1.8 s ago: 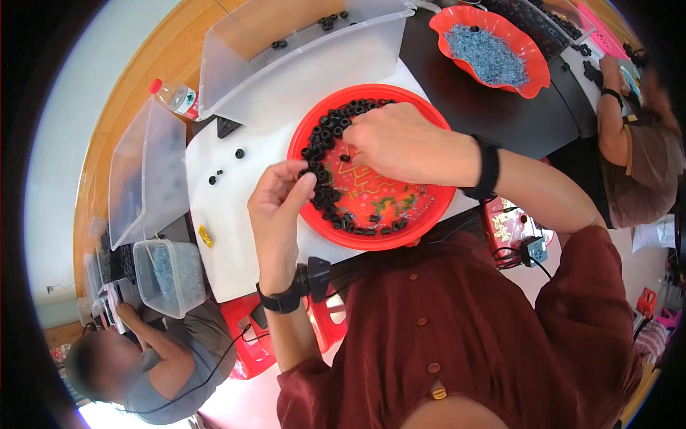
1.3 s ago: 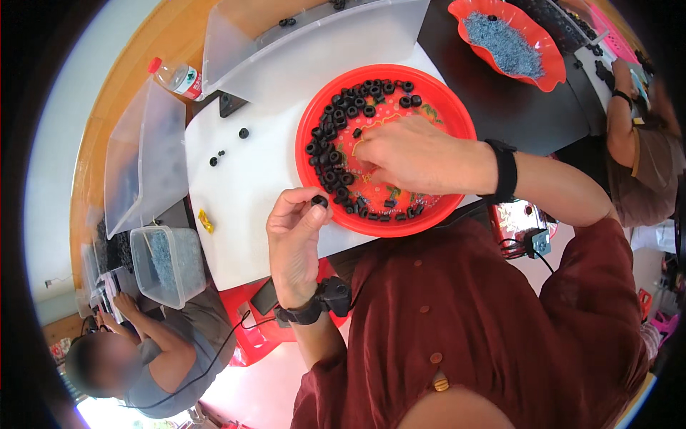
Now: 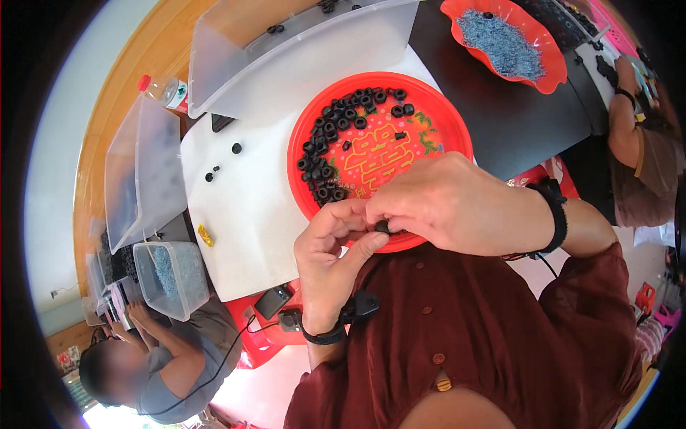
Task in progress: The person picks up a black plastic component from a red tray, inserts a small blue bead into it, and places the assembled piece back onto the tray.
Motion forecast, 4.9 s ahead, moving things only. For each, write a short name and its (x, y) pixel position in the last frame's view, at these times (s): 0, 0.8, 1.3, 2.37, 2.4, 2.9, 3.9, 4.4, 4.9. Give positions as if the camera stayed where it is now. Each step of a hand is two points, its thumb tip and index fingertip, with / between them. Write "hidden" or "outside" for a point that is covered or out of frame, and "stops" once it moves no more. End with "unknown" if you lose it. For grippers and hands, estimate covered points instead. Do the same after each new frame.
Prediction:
black round plastic socket: (382, 227) (334, 210) (320, 200) (360, 195) (360, 195) (362, 190) (366, 186) (373, 175) (371, 183)
small black plastic insert: (346, 146) (348, 145) (346, 167) hidden hidden (359, 173) hidden hidden hidden
left hand: (380, 233)/(366, 203) (328, 216)/(330, 196) (307, 207)/(310, 188) (341, 187)/(350, 173) (341, 186)/(351, 173) (351, 190)/(353, 169) (366, 192)/(343, 156) (366, 177)/(348, 150) (357, 176)/(366, 161)
right hand: (400, 227)/(390, 214) (360, 146)/(357, 135) (362, 168)/(361, 156) (372, 188)/(371, 176) (373, 189)/(371, 178) (382, 177)/(366, 168) (398, 183)/(378, 174) (387, 188)/(366, 155) (380, 192)/(369, 161)

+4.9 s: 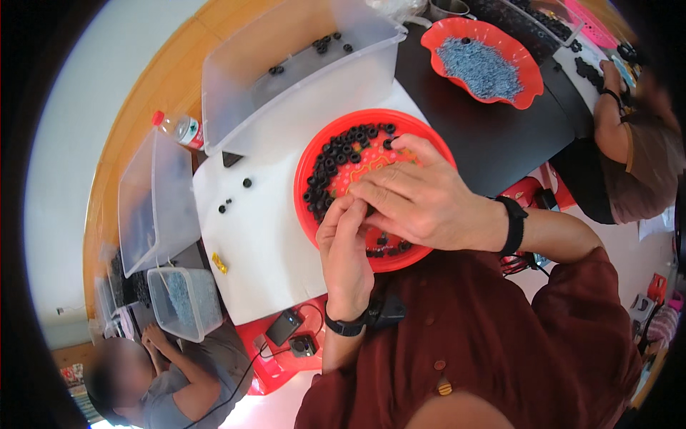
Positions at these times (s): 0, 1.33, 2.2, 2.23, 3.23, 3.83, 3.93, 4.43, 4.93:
black round plastic socket: (368, 208) (378, 215) (389, 211) (388, 212) (391, 204) (382, 210) (369, 210) (382, 220) (386, 214)
left hand: (355, 202)/(362, 189) (363, 205)/(375, 202) (375, 208)/(384, 192) (375, 209)/(385, 192) (375, 204)/(388, 188) (368, 211)/(378, 189) (362, 213)/(367, 190) (380, 222)/(377, 198) (388, 219)/(385, 192)
right hand: (376, 216)/(364, 189) (383, 226)/(368, 194) (395, 221)/(376, 191) (394, 222)/(375, 192) (396, 220)/(378, 187) (396, 219)/(385, 179) (398, 211)/(389, 185) (376, 204)/(421, 235) (383, 197)/(405, 223)

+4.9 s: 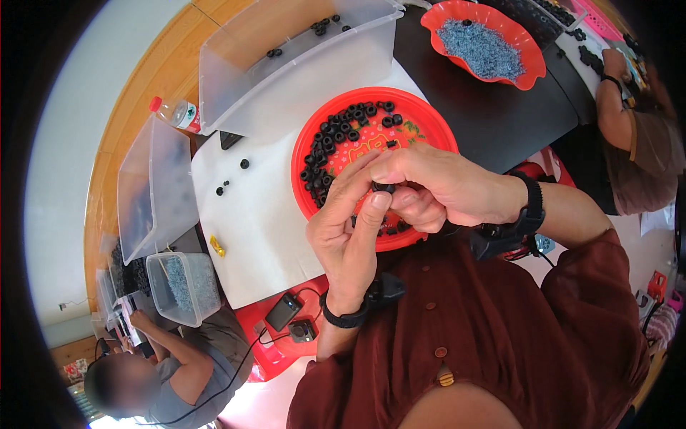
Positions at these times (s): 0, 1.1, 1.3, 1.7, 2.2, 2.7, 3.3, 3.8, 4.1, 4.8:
black round plastic socket: (383, 189) (383, 181) (382, 175) (388, 173) (387, 167) (376, 175) (383, 181) (386, 176) stops
left hand: (384, 194)/(381, 167) (376, 186)/(382, 160) (377, 182)/(373, 156) (384, 177)/(379, 155) (381, 173)/(380, 149) (355, 173)/(369, 152) (361, 180)/(376, 153) (365, 184)/(375, 160) (375, 184)/(378, 160) (379, 177)/(380, 157)
right hand: (379, 171)/(402, 197) (379, 157)/(417, 192) (378, 156)/(416, 190) (384, 152)/(420, 184) (386, 147)/(419, 183) (383, 191)/(368, 154) (387, 196)/(373, 164) (393, 189)/(375, 155) (393, 187)/(378, 153) (394, 185)/(386, 150)

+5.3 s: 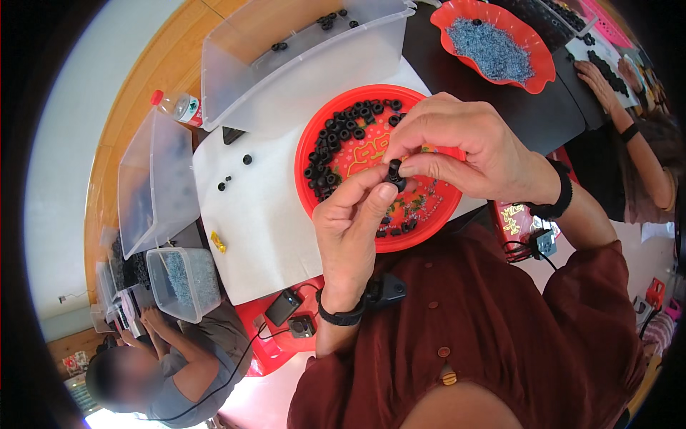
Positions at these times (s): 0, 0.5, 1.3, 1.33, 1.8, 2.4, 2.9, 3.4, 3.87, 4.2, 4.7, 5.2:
black round plastic socket: (396, 182) (392, 183) (395, 184) (395, 184) (393, 183) (395, 172) (379, 182) (395, 190) (399, 122) outside hidden hidden
small black plastic insert: (396, 165) (395, 172) hidden hidden hidden hidden (377, 175) hidden hidden hidden hidden hidden
left hand: (388, 187)/(390, 166) (388, 190)/(385, 164) (384, 184)/(388, 162) (385, 184)/(389, 162) (382, 185)/(389, 159) (382, 174)/(390, 152) (380, 183)/(376, 162) (402, 196)/(393, 170) (372, 184)/(359, 157) (350, 184)/(348, 166) (311, 195)/(306, 184) (347, 202)/(339, 186)
right hand: (412, 170)/(403, 154) (410, 179)/(399, 161) (399, 193)/(390, 161) (398, 193)/(391, 160) (396, 194)/(389, 161) (397, 185)/(389, 152) (408, 166)/(404, 172) (396, 176)/(430, 209) (396, 112)/(437, 154) outside/(350, 10) (368, 181)/(372, 174) (382, 173)/(384, 166)

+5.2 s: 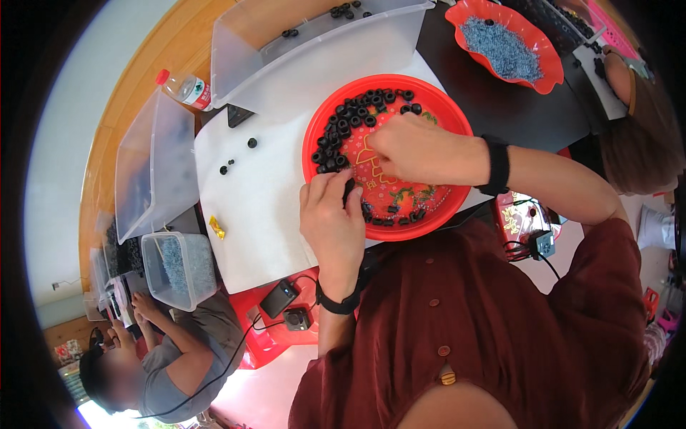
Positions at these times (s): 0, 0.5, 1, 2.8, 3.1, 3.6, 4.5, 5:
black round plastic socket: (349, 187) (365, 177) (369, 172) (354, 196) (359, 194) (369, 189) (349, 187) (344, 179)
left hand: (354, 189)/(347, 172) (356, 181)/(347, 160) (365, 180)/(359, 150) (368, 199)/(373, 174) (375, 184)/(379, 162) (373, 194)/(371, 167) (342, 188)/(351, 173) (350, 175)/(365, 153)
right hand: (390, 162)/(393, 155) (411, 148)/(401, 145) (398, 172)/(382, 145) (404, 192)/(385, 148) (401, 175)/(395, 132) (416, 139)/(416, 126) (402, 137)/(403, 131) (360, 173)/(362, 164)

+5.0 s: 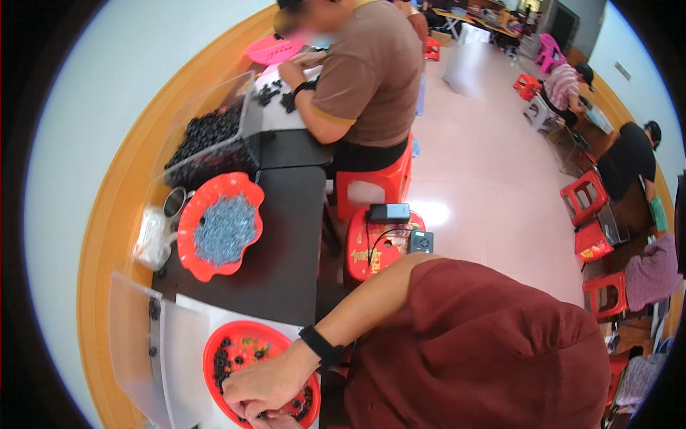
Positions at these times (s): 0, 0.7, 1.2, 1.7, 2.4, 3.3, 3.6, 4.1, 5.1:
black round plastic socket: (263, 415) hidden hidden hidden hidden (284, 394) stops
left hand: (256, 418)/(247, 401) (257, 422)/(255, 411) outside/(256, 424) outside/(268, 424) (290, 388)/(284, 387) outside (457, 418)/(456, 415) (451, 421)/(449, 419) outside
right hand: (253, 418)/(251, 411) (257, 374)/(252, 363) (269, 325)/(271, 319) (272, 327)/(271, 321) (273, 302)/(273, 299) (269, 291)/(270, 291) (265, 296)/(264, 296) (299, 332)/(312, 326) (424, 300)/(436, 298)

